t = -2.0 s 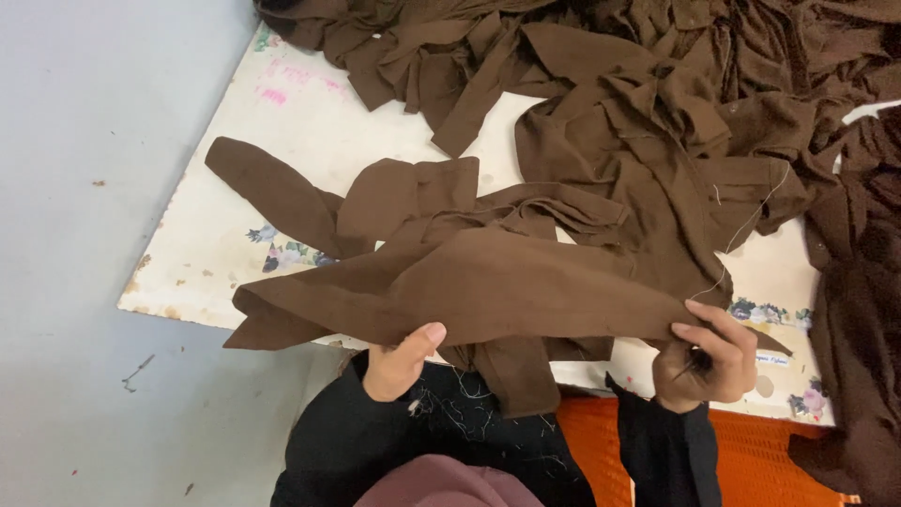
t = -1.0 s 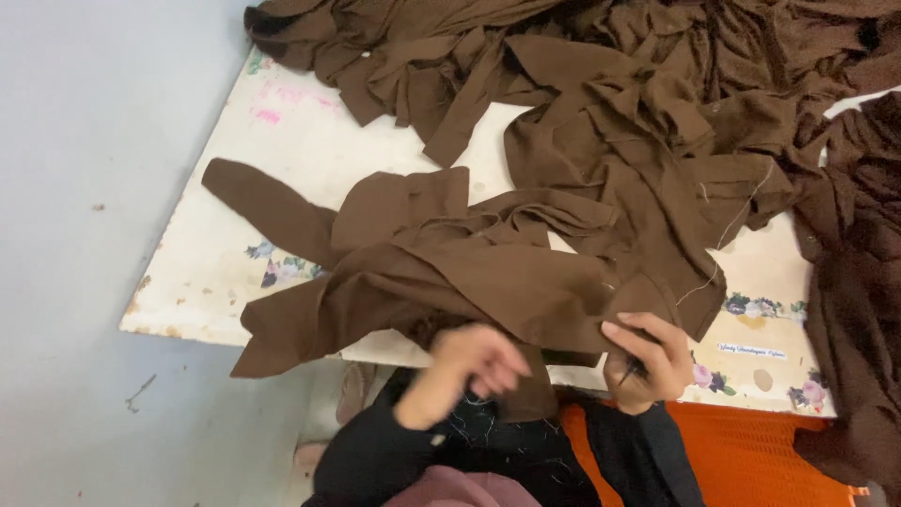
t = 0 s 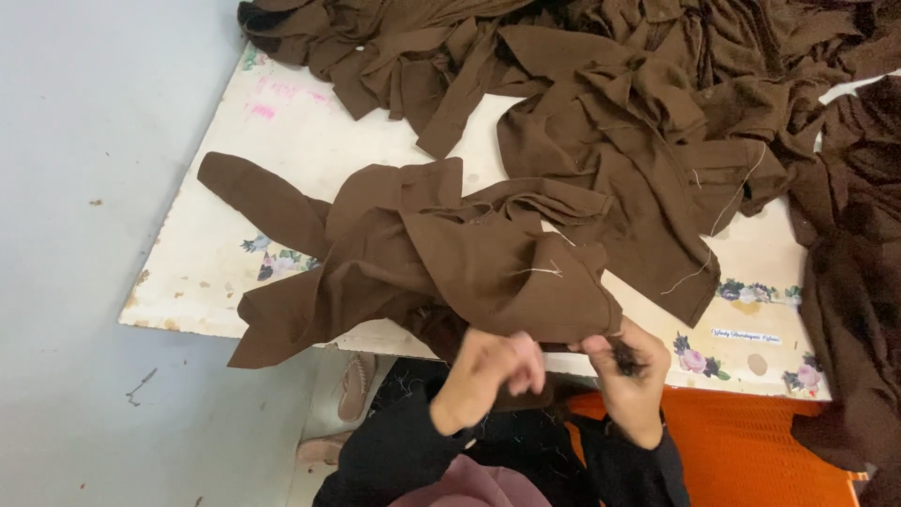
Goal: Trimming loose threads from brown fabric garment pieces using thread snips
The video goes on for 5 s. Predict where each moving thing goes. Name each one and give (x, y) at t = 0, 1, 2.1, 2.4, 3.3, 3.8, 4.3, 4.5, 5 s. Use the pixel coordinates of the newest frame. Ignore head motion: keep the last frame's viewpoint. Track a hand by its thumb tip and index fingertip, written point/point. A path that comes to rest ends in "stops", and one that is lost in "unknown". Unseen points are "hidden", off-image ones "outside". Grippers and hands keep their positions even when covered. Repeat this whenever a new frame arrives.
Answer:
teal and black thread snips: (625, 356) (628, 351) (610, 367) (633, 351) (603, 364) (607, 362) (612, 363) (625, 367) (607, 371)
left hand: (530, 343)/(536, 380) (544, 341)/(543, 345) (550, 347)/(553, 348) (539, 341)/(552, 333) (510, 354)/(540, 391) (507, 352)/(539, 389) (517, 347)/(540, 387) (511, 344)/(539, 387) (509, 345)/(541, 383)
right hand: (585, 337)/(581, 346) (606, 364)/(619, 326) (575, 361)/(590, 339) (607, 349)/(589, 340) (612, 379)/(590, 351) (608, 373)/(587, 354) (599, 370)/(588, 360) (609, 368)/(597, 357) (606, 381)/(592, 359)

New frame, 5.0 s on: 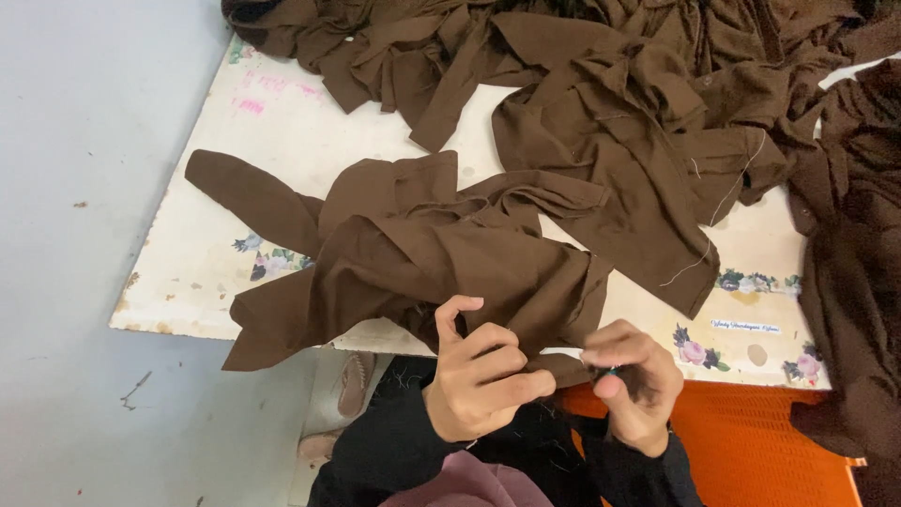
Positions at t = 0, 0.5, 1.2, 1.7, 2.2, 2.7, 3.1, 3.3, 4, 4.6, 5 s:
brown fabric garment: (427, 263) (426, 262) (446, 264) (453, 274) (559, 105) (487, 168) (469, 207) (469, 202) (482, 240) (491, 267) (478, 271)
teal and black thread snips: (608, 373) (619, 376) (558, 333) (533, 315) (869, 145) (567, 234) (424, 276) (406, 263) (424, 349) (458, 457) (492, 357)
left hand: (508, 350)/(541, 388) (529, 354)/(555, 382) (287, 281)/(293, 265) (375, 294)/(382, 245) (329, 51)/outside (373, 314)/(372, 269) (360, 250)/(332, 222) (321, 240)/(311, 222) (359, 256)/(348, 261) (331, 311)/(326, 328) (434, 343)/(407, 326)
right hand: (608, 384)/(593, 360) (598, 408)/(602, 351) outside/(884, 260) (515, 328)/(516, 289) (810, 121)/(836, 92) unknown

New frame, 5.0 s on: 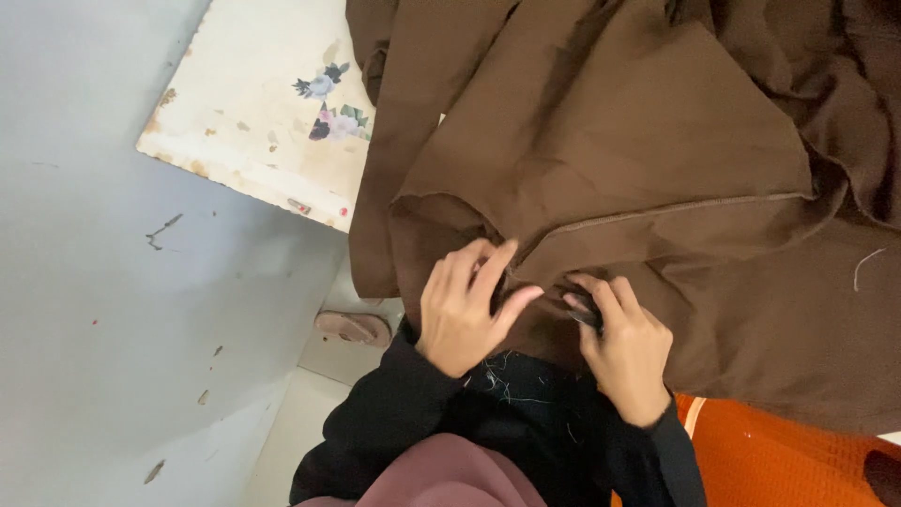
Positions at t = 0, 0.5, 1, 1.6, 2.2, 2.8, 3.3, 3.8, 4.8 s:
brown fabric garment: (612, 204) (597, 208) (594, 201) (594, 202) (602, 201) (616, 210) (623, 204) (622, 201) (497, 167)
teal and black thread snips: (584, 314) (615, 318) (532, 300) (597, 300) (553, 310) (634, 310) (682, 293) (673, 297) (758, 386)
left hand: (531, 281)/(504, 251) (470, 259)/(474, 263) (497, 288)/(497, 292) (495, 301)/(492, 300) (512, 253)/(519, 239) (536, 267)/(520, 261) (435, 221)/(423, 199) (399, 206)/(388, 202) (404, 172)/(382, 115)
right hand: (577, 300)/(577, 283) (600, 311)/(580, 276) (518, 291)/(533, 277) (571, 290)/(582, 279) (542, 294)/(537, 285) (611, 294)/(597, 290) (701, 257)/(686, 283) (677, 267)/(655, 282) (714, 368)/(752, 337)

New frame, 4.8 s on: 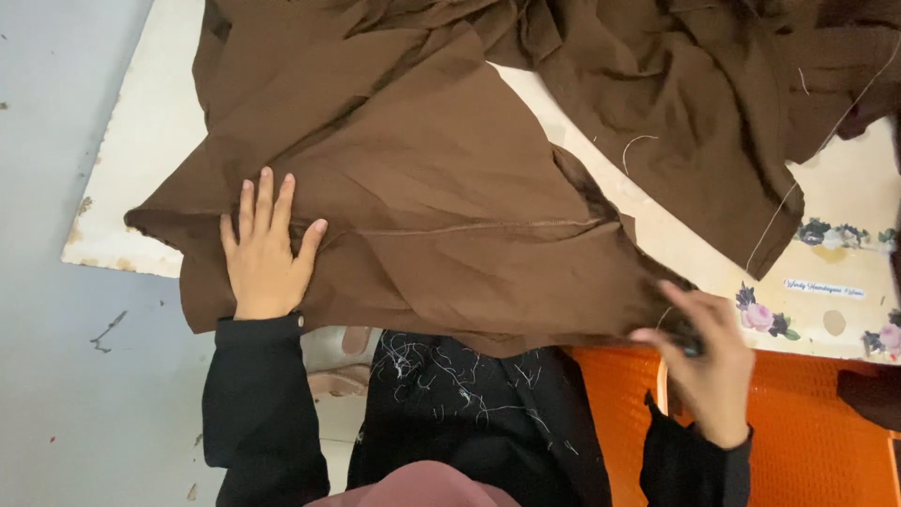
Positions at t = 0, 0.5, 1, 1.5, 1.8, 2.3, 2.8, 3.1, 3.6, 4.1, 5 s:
brown fabric garment: (408, 197) (407, 199) (408, 196) (370, 192) (368, 196) (361, 192) (349, 182) (344, 184) (345, 182) (329, 185) (332, 186)
teal and black thread snips: (686, 338) (870, 362) (673, 267) (675, 328) (680, 329) (792, 350) (641, 314) (543, 326) (675, 351) (650, 347) (616, 346)
left hand: (319, 222)/(289, 176) (317, 226)/(286, 179) (293, 251)/(298, 187) (571, 310)/(587, 315) (560, 329)/(575, 324) (389, 244)/(403, 272) (324, 198)/(319, 197) (320, 200)/(316, 199) (304, 211)/(295, 201) (493, 337)/(493, 269) (541, 355)/(541, 358)
right hand: (647, 332)/(668, 295) (864, 324)/(852, 307) (634, 241)/(643, 236) (625, 316)/(616, 308) (629, 314)/(618, 318) (789, 281)/(779, 292) (601, 294)/(607, 260) (519, 323)/(539, 312) (665, 298)/(641, 302) (591, 335)/(596, 316) (614, 365)/(611, 317)

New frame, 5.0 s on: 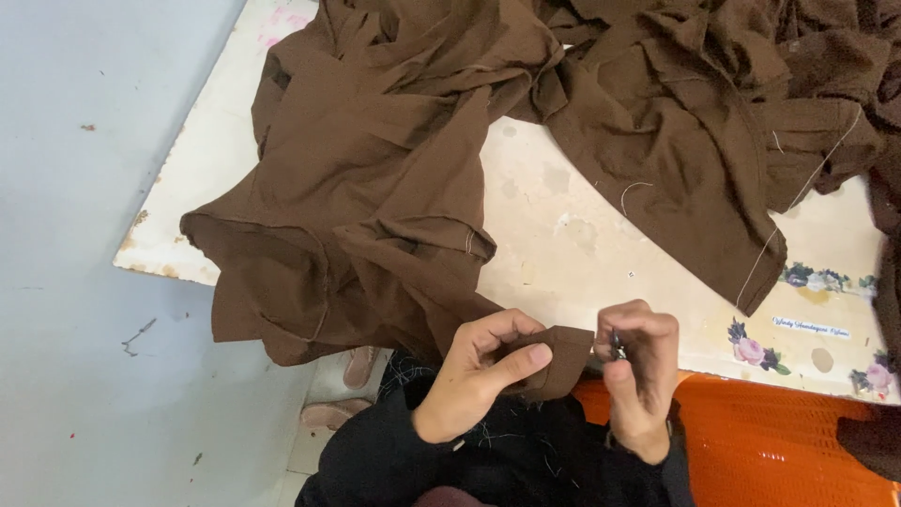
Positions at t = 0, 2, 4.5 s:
teal and black thread snips: (617, 346) (679, 362) hidden
left hand: (551, 349)/(551, 354) (574, 383)/(616, 407) (342, 233)/(335, 202)
right hand: (615, 361)/(612, 323) (630, 348)/(671, 317) unknown

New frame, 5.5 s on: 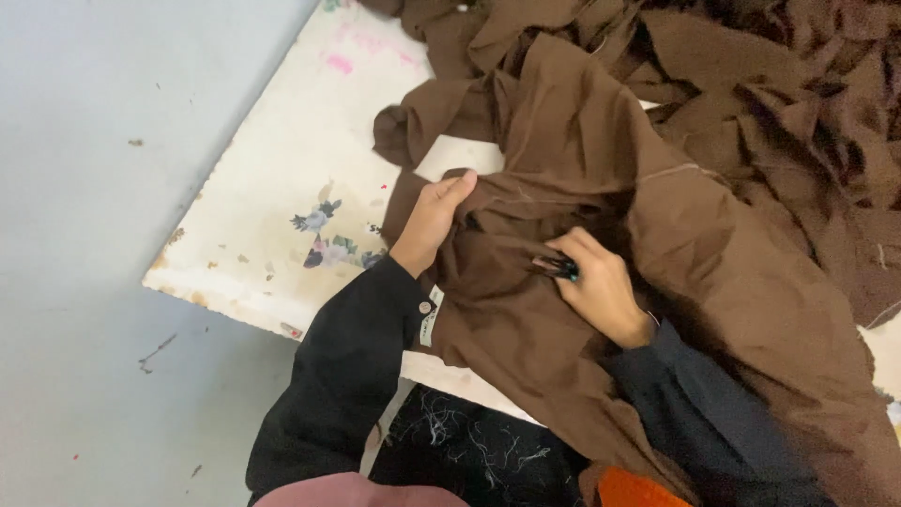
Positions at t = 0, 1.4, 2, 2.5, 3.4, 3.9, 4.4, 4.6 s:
brown fabric garment: (619, 261) (573, 335) (579, 334) (588, 345) (582, 367) (581, 362) (564, 350) (570, 351)
teal and black thread snips: (556, 265) outside (613, 406) (631, 437) (503, 440) (505, 442) (526, 446) (526, 441)
left hand: (481, 178)/(494, 194) (328, 345)/(326, 324) (492, 394)/(474, 365) (475, 408)/(480, 421) (478, 441)/(478, 447) (480, 441)/(478, 448) (275, 472)/(233, 488) (398, 386)/(377, 370)
right hand: (551, 269)/(547, 249) outside (598, 385)/(592, 371) (610, 395)/(604, 386) (502, 440)/(496, 450) (501, 441)/(500, 448) (534, 440)/(503, 426) (531, 433)/(502, 421)

